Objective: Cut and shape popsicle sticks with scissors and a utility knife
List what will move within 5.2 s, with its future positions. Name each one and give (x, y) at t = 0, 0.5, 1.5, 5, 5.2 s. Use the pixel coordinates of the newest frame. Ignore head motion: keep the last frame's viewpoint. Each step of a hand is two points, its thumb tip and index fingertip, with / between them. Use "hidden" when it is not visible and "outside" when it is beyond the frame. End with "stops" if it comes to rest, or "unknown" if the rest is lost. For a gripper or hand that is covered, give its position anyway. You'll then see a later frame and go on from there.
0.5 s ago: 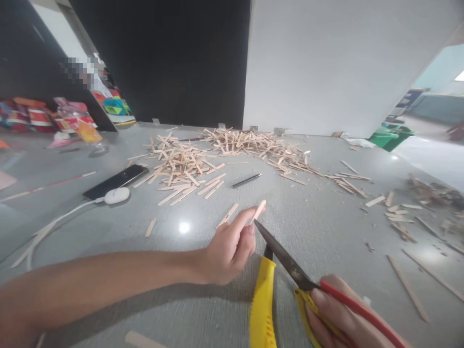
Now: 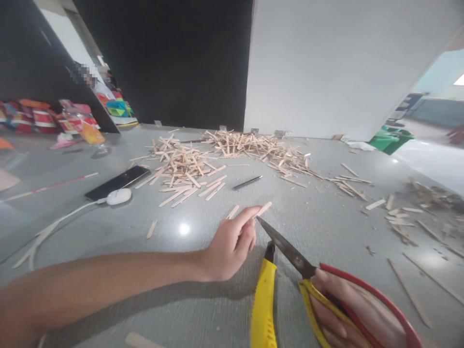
wooden popsicle stick: (262, 211) (262, 210) (252, 203) (258, 213) (258, 213)
left hand: (255, 223)/(269, 210) (255, 219)/(269, 207) (251, 213)/(258, 212) (260, 239)/(269, 218) (258, 237)/(268, 217)

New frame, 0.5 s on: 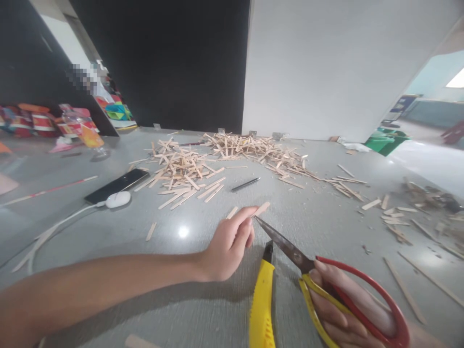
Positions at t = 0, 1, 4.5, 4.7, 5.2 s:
wooden popsicle stick: (260, 211) (249, 205) (255, 214) (256, 214) (259, 209)
left hand: (253, 220)/(266, 208) (248, 214)/(255, 213) (258, 239)/(266, 219) (256, 238)/(265, 218) (252, 225)/(262, 218)
right hand: (301, 258)/(331, 321) (307, 275)/(313, 328) unknown

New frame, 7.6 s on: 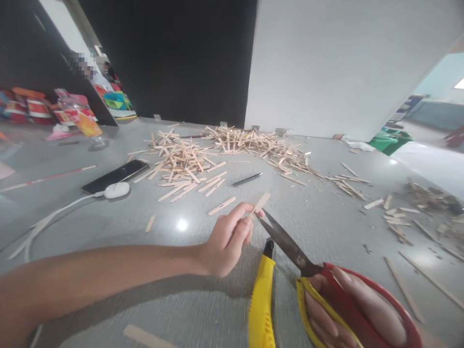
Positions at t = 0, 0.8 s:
left hand: (251, 218)/(264, 221) (256, 226)/(264, 218)

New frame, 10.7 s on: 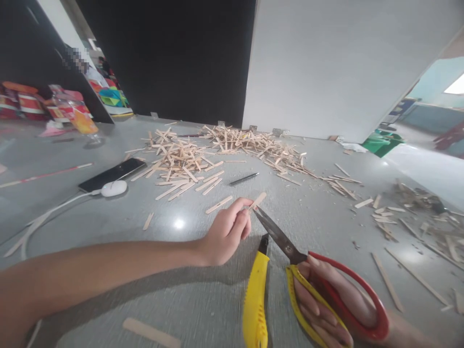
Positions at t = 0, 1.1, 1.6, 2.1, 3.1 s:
red and yellow scissors: (300, 262) hidden hidden (298, 271) (299, 277)
wooden popsicle stick: (257, 202) (257, 202) (248, 199) (252, 203) (252, 205)
left hand: (250, 210)/(257, 216) (254, 209)/(260, 214) (251, 208)/(251, 209) (253, 219)/(261, 210) (254, 223)/(259, 210)

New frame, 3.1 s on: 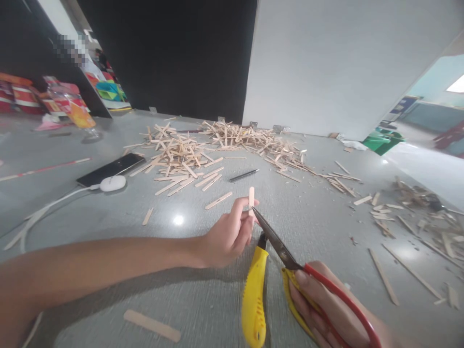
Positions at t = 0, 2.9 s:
left hand: (253, 218)/(259, 206) (247, 208)/(250, 210)

